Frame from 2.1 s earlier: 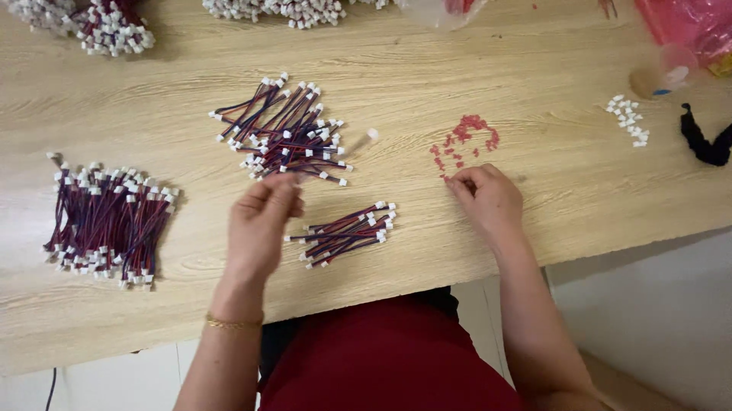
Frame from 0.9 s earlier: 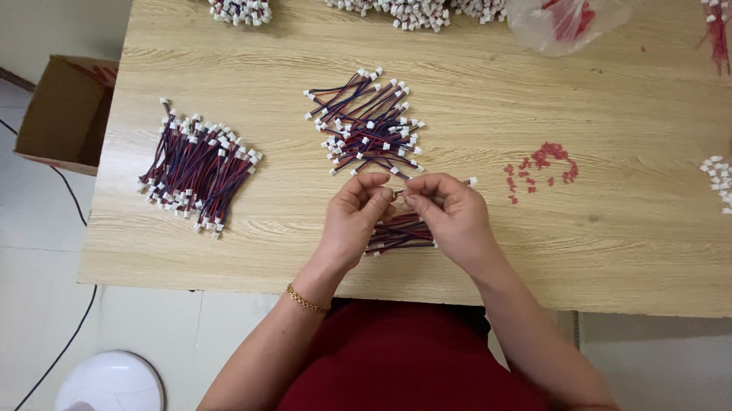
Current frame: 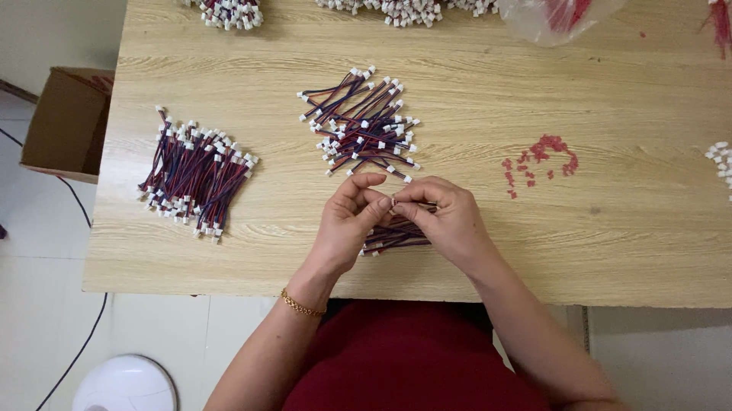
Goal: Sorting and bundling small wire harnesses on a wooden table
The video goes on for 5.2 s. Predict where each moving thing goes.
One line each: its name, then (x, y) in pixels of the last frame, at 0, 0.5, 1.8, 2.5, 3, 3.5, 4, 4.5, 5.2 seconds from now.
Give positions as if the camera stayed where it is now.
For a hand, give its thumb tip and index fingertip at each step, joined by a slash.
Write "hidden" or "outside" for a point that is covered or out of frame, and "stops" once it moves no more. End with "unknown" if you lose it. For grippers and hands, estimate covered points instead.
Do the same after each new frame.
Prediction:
red and blue wire harness: (423, 207) (421, 206) (407, 220) (405, 215) (405, 215) (405, 215) (405, 215) hidden hidden
red and blue wire harness: hidden hidden hidden (346, 99) (333, 105) (357, 128) (397, 164) (412, 197) (425, 207)
tiny red plastic clip: hidden hidden hidden hidden hidden hidden (513, 192) (510, 179) (394, 199)
left hand: (387, 200)/(382, 179) (387, 200)/(380, 179) (376, 218)/(376, 197) (314, 105)/(315, 100) (301, 121)/(298, 115) (322, 138)/(324, 134) (370, 192)/(368, 182) (381, 195)/(383, 186) (387, 201)/(380, 182)
right hand: (394, 205)/(396, 196) (392, 211)/(395, 201) (382, 217)/(374, 209) (539, 204)/(535, 195) (540, 200)/(542, 191) (515, 203)/(520, 196) (517, 198)/(518, 191) (508, 187)/(515, 183) (398, 199)/(396, 193)

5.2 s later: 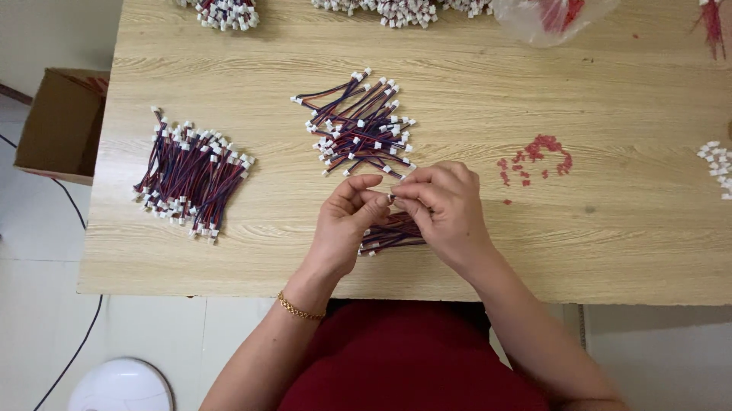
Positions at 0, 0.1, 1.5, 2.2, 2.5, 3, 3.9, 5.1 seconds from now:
red and blue wire harness: (423, 205) (424, 205) (416, 218) (400, 214) stops
tiny red plastic clip: (507, 202) (507, 202) (507, 202) (507, 202) (507, 202) (507, 202) (507, 202) (444, 285)
left hand: (385, 200)/(378, 181) (386, 200)/(379, 181) (386, 216)/(384, 199) (302, 104)/(304, 94) (322, 118)/(317, 117) (320, 117)/(319, 110) (315, 122)/(312, 110) (299, 120)/(298, 107)
right hand: (396, 197)/(394, 191) (396, 198)/(393, 193) (392, 218)/(384, 210) (456, 211)/(448, 201) (519, 207)/(518, 197) (522, 214)/(524, 206) (519, 208)/(520, 204) (448, 286)/(452, 287)

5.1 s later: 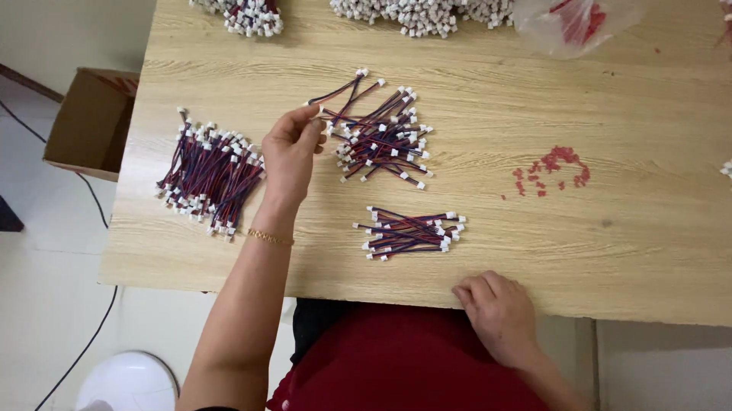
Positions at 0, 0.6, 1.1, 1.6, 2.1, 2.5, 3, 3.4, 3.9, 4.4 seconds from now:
red and blue wire harness: (357, 121) (421, 179) (431, 202) (432, 214) (432, 216) (430, 214) (400, 213) (409, 206) stops
red and blue wire harness: (337, 91) (337, 91) (337, 91) (337, 91) (337, 91) (337, 91) (337, 91) (333, 88) (406, 140) (437, 190)
tiny red plastic clip: (455, 290) (423, 210) (401, 198) (399, 205) (401, 210) hidden hidden hidden hidden hidden
left hand: (319, 122)/(319, 109) (378, 185)/(380, 175) (390, 198)/(390, 185) (393, 207)/(389, 186) (397, 210)/(394, 192) (399, 212)/(399, 196) (304, 120)/(301, 110) (308, 101)/(304, 99) (365, 158)/(356, 154) (398, 190)/(398, 182)
right hand: (459, 291)/(464, 292) (426, 221)/(426, 213) (403, 201)/(403, 193) (401, 209)/(403, 202) (403, 214)/(405, 204) (404, 214)/(399, 206) (404, 213)/(394, 205) (521, 215)/(518, 203) (508, 201)/(514, 194) (501, 203)/(502, 205)

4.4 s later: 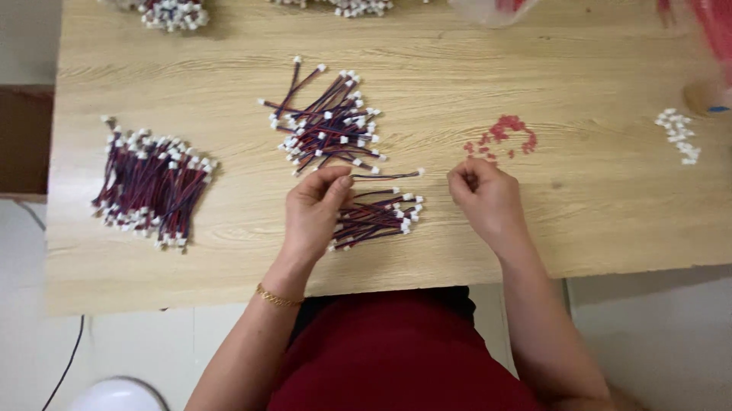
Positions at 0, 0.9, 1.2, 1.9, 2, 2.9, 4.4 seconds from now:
red and blue wire harness: (383, 176) (390, 180) (388, 192) (389, 195) (389, 196) (386, 203) (358, 197)
red and blue wire harness: (291, 89) (291, 89) (291, 89) (291, 89) (291, 89) (291, 89) (351, 156)
tiny red plastic clip: (460, 171) (354, 187) (357, 193) (357, 193) (358, 194) hidden hidden
left hand: (348, 180)/(347, 172) (354, 192)/(350, 174) (355, 195)/(350, 177) (355, 193)/(350, 174) (357, 196)/(352, 176) (358, 205)/(359, 187) (306, 173)/(306, 165)
right hand: (453, 180)/(453, 182) (356, 191)/(355, 186) (358, 195)/(359, 186) (360, 197)/(362, 189) (361, 198)/(362, 191) (361, 208)/(357, 200) (470, 179)/(472, 175)

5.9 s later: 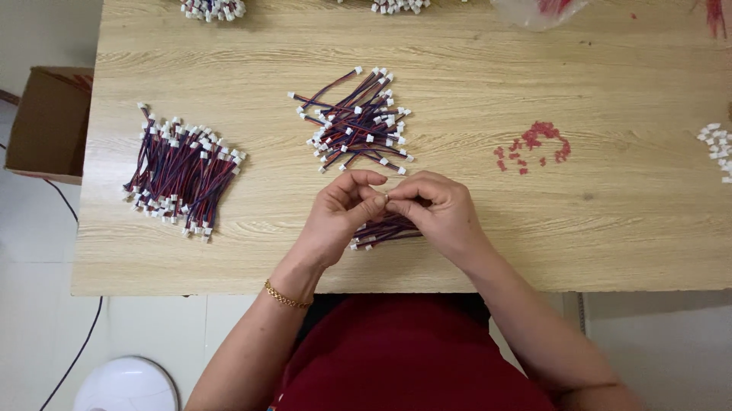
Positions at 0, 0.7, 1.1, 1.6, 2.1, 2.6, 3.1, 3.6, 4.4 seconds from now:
red and blue wire harness: (421, 203) (412, 210) (388, 198) (384, 199) (384, 199) (384, 199) (384, 199) (384, 199) hidden
red and blue wire harness: (327, 87) (327, 87) (327, 87) (327, 87) (327, 87) (327, 87) (330, 89) (335, 98) (403, 208)
tiny red plastic clip: hidden hidden hidden (503, 175) (498, 175) (496, 178) (457, 187) (425, 183) (385, 183)
left hand: (386, 200)/(383, 180) (383, 211)/(384, 191) (359, 203)/(360, 193) (302, 120)/(298, 100) (309, 111)/(308, 104) (308, 109)/(301, 105) (300, 110)/(296, 102) (297, 119)/(291, 111) (381, 179)/(388, 189)
right hand: (384, 203)/(387, 195) (386, 211)/(383, 202) (483, 173)/(482, 163) (526, 184)/(512, 178) (501, 176)/(509, 175) (498, 179)/(501, 179) (460, 199)/(462, 183) (427, 195)/(428, 183) (387, 189)/(384, 180)

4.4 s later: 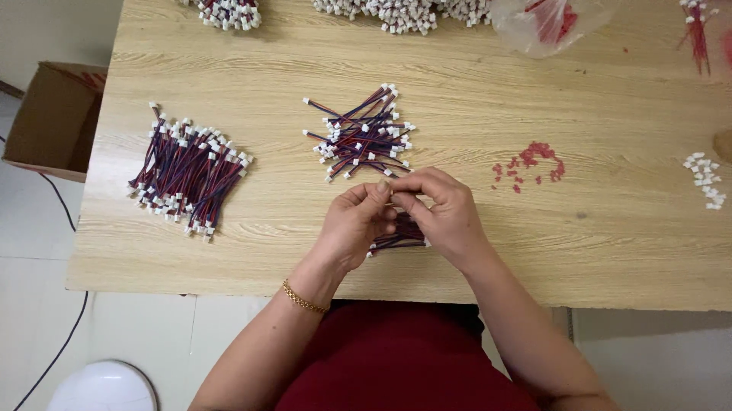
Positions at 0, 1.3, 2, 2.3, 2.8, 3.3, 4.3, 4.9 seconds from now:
red and blue wire harness: (405, 213) (388, 204) (383, 206) (383, 206) (383, 206) hidden hidden hidden
red and blue wire harness: (334, 113) (334, 113) (334, 113) (334, 114) (359, 113) (417, 196) (423, 201) (426, 206)
tiny red plastic clip: hidden hidden (499, 181) (488, 177) (454, 180) (394, 183) (395, 191) (397, 199)
left hand: (385, 185)/(390, 195) (361, 205)/(356, 200) (312, 136)/(310, 126) (308, 108)/(306, 90) (330, 129)/(325, 114) (383, 186)/(385, 179) (387, 192)/(381, 176) (393, 200)/(389, 180)
right hand: (391, 194)/(389, 185) (483, 189)/(485, 182) (496, 190)/(503, 190) (492, 191)/(489, 179) (455, 188)/(455, 179) (400, 188)/(397, 181) (396, 195)/(400, 188) (397, 203)/(400, 196)

